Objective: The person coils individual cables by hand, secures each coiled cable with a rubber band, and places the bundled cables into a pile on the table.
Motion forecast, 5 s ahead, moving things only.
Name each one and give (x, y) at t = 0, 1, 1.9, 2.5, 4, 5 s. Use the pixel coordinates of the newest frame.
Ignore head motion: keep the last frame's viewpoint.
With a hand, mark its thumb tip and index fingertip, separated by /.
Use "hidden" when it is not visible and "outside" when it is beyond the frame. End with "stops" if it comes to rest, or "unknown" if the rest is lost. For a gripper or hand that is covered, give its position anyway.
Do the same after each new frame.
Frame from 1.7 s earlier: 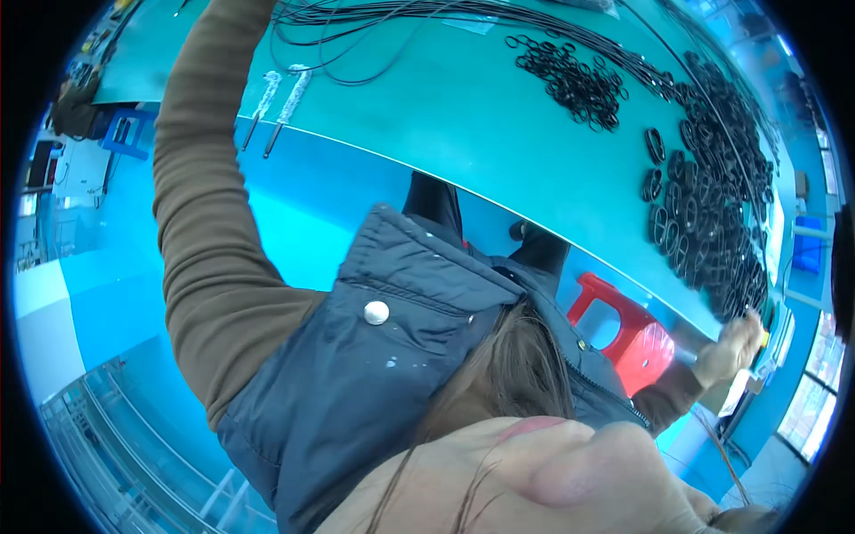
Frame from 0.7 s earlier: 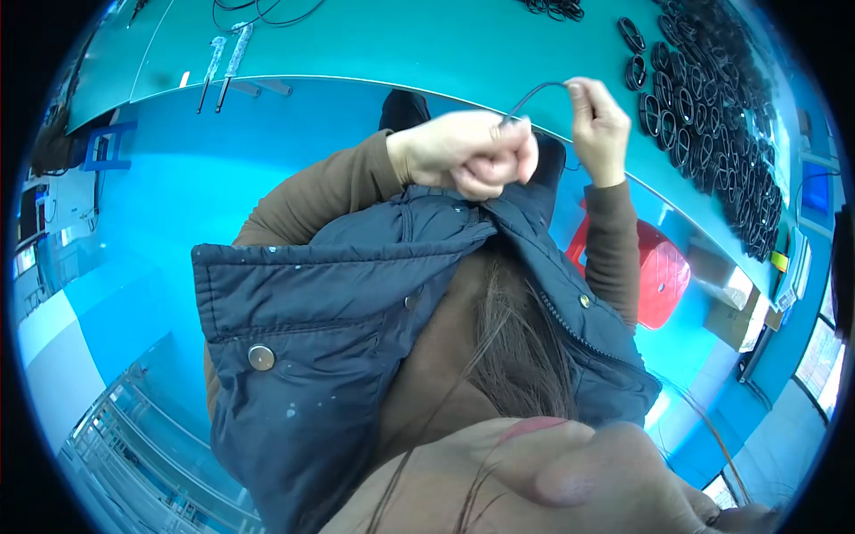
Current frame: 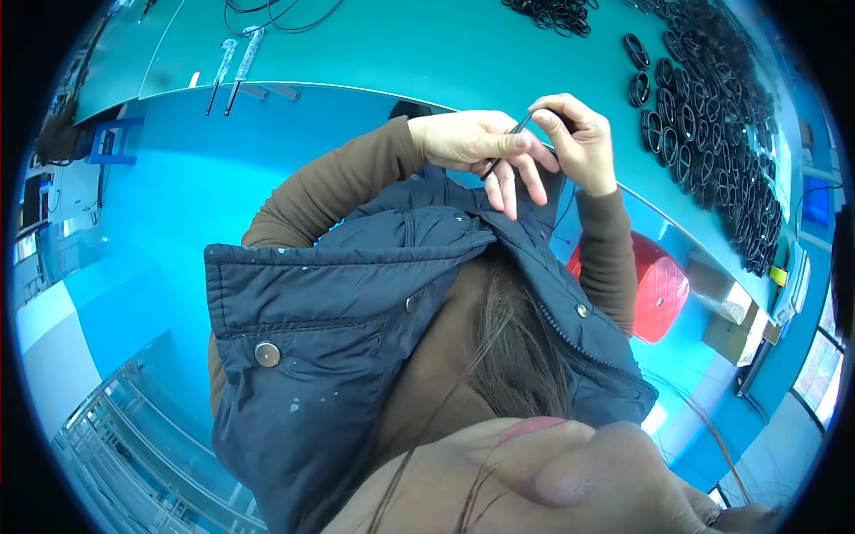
black cable: (520, 128) (499, 117) (476, 76) (465, 65) (479, 67) (505, 111)
left hand: (534, 147)/(551, 180) (525, 114)/(543, 152) (496, 76)/(522, 74) (475, 31)/(523, 34) (500, 55)/(519, 47) (526, 129)/(542, 129)
right hand: (538, 122)/(533, 108) (523, 134)/(516, 129) (507, 191)/(506, 186) (517, 180)/(509, 169) (530, 182)/(529, 161) (533, 96)/(517, 76)

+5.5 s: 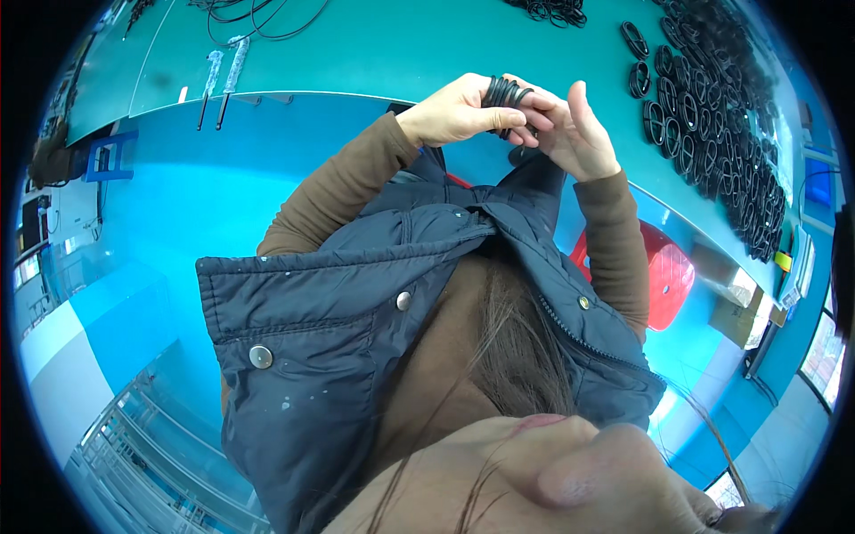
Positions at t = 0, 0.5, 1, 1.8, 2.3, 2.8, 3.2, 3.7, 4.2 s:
black cable: (504, 99) (512, 109) (518, 105) (528, 106) (528, 114) (527, 113) (525, 120) (521, 120) (514, 117)
left hand: (527, 114)/(541, 117) (524, 140)/(532, 140) (509, 137)/(528, 131) (521, 144)/(530, 137) (527, 140)/(531, 141) (529, 146)/(532, 149) (517, 152)/(518, 157) (511, 163)/(521, 161) (514, 149)/(521, 154)
right hand: (585, 79)/(505, 77) (508, 117)/(480, 85) (495, 107)/(484, 97) (505, 116)/(499, 78) (550, 113)/(532, 68) (534, 116)/(523, 69) (496, 125)/(485, 82) (484, 128)/(476, 106) (507, 130)/(490, 102)

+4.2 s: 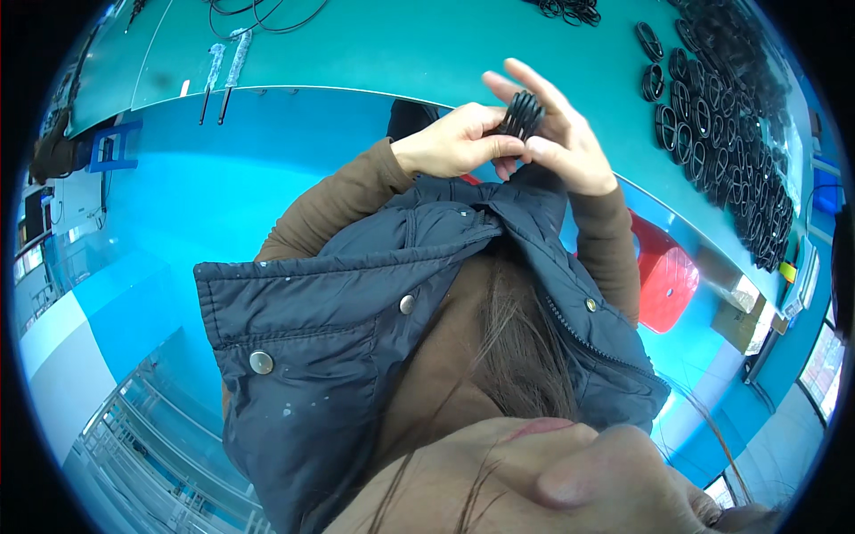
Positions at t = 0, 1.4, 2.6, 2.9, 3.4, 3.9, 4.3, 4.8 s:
black cable: (520, 117) (518, 109) (525, 110) (503, 85) (502, 33) (513, 31) (508, 49) (519, 50)
black rubber band: hidden hidden hidden hidden (530, 59) (541, 56) (559, 74) (536, 78)
left hand: (519, 150)/(526, 155) (516, 135)/(518, 142) (518, 153)/(524, 151) (512, 115)/(520, 121) (520, 53)/(525, 60) (524, 51)/(517, 54) (513, 75)/(512, 82) (526, 77)/(538, 87)
right hand: (512, 131)/(495, 102) (538, 113)/(520, 74) (492, 105)/(476, 77) (568, 24)/(567, 15) (543, 61)/(540, 63) (552, 61)/(542, 56) (554, 99)/(549, 72) (568, 89)/(539, 62)

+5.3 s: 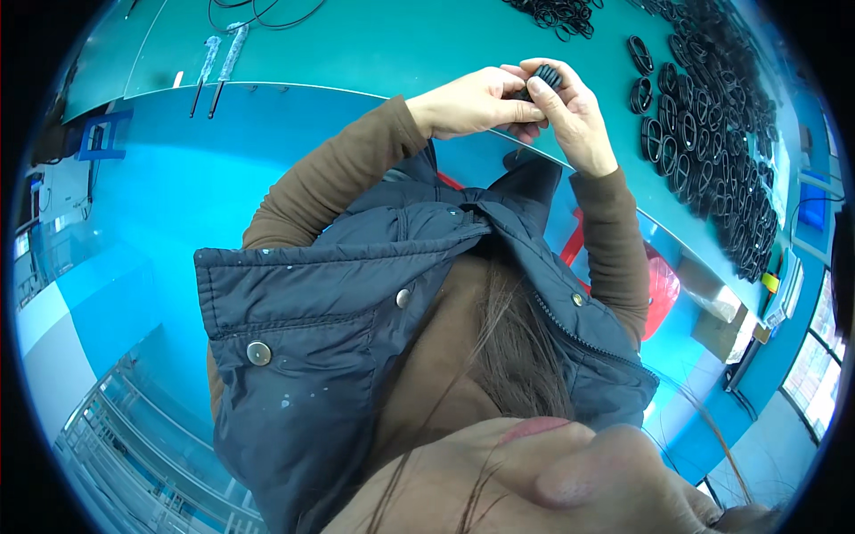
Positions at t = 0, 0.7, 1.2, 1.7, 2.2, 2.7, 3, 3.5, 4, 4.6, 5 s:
black cable: (541, 81) (540, 89) (538, 90) (535, 88) (536, 88) (535, 81) (543, 86) (538, 88) (585, 104) (744, 193) hidden
left hand: (542, 114)/(551, 111) (521, 100)/(532, 114) (516, 99)/(526, 104) (519, 111)/(533, 116) (522, 111)/(535, 114) (525, 101)/(538, 101) (521, 96)/(529, 96) (523, 117)/(520, 97) (505, 125)/(506, 112) (481, 116)/(485, 115) (451, 160)/(455, 157)
right hand: (530, 86)/(522, 67) (536, 85)/(530, 62) (535, 82)/(531, 62) (523, 84)/(523, 64) (525, 82)/(521, 61) (540, 92)/(530, 75) (550, 93)/(542, 73) (545, 95)/(536, 81) (591, 110)/(580, 100) (736, 183)/(747, 196) (729, 180)/(738, 179)

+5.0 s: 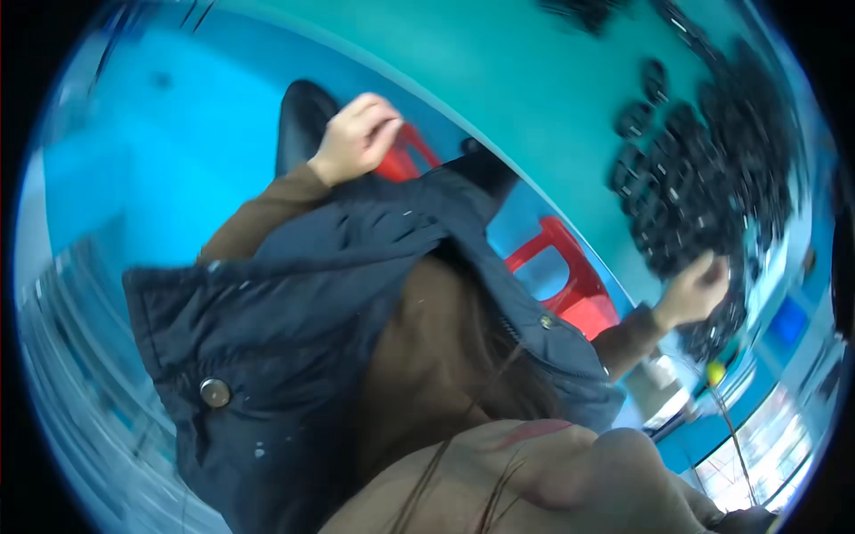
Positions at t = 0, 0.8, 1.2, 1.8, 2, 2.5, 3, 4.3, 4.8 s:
left hand: (392, 125)/(397, 122) (265, 138)/(255, 130) (248, 169)/(260, 167) (253, 155)/(260, 147) (264, 146)/(263, 141) (270, 127)/(271, 129) outside unknown
right hand: (708, 253)/(720, 257) (429, 100)/(437, 102) (456, 85)/(461, 87) (431, 89)/(432, 91) (403, 116)/(409, 119) (252, 85)/(242, 82) (613, 47)/(622, 47) unknown

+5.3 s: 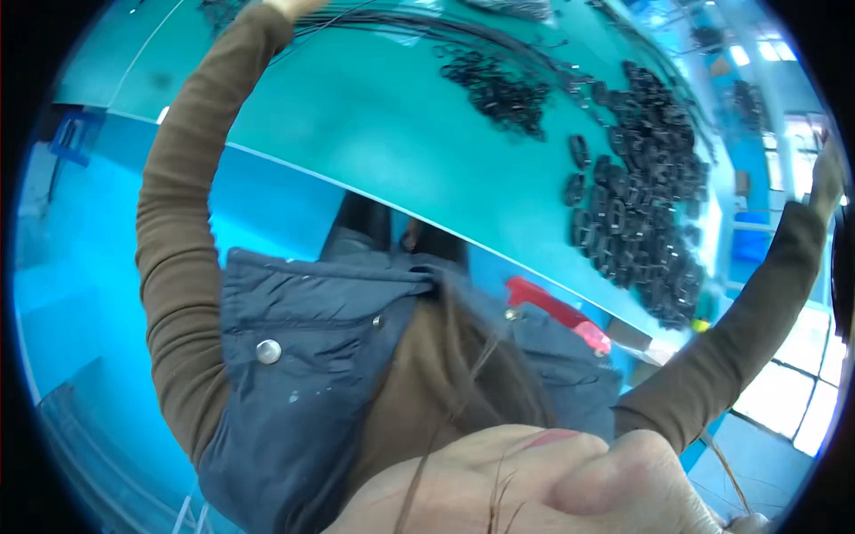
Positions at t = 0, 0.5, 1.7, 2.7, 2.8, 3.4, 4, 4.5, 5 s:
black cable: (563, 127) (538, 279) (464, 235) (459, 241) (448, 219) (458, 231) (465, 240) (455, 182) (467, 223)
left hand: outside (519, 265)/(492, 283) (479, 255)/(489, 275) (482, 254)/(497, 272) (477, 224)/(505, 241) (474, 254)/(496, 264) (472, 262)/(492, 255) (475, 195)/(492, 181) (472, 244)/(486, 242)
right hand: (798, 169)/(794, 168) (550, 290)/(584, 258) (487, 224)/(480, 222) (487, 230)/(480, 226) (471, 244)/(463, 241) (481, 229)/(473, 229) (497, 228)/(494, 226) (469, 281)/(466, 266) (498, 218)/(485, 202)

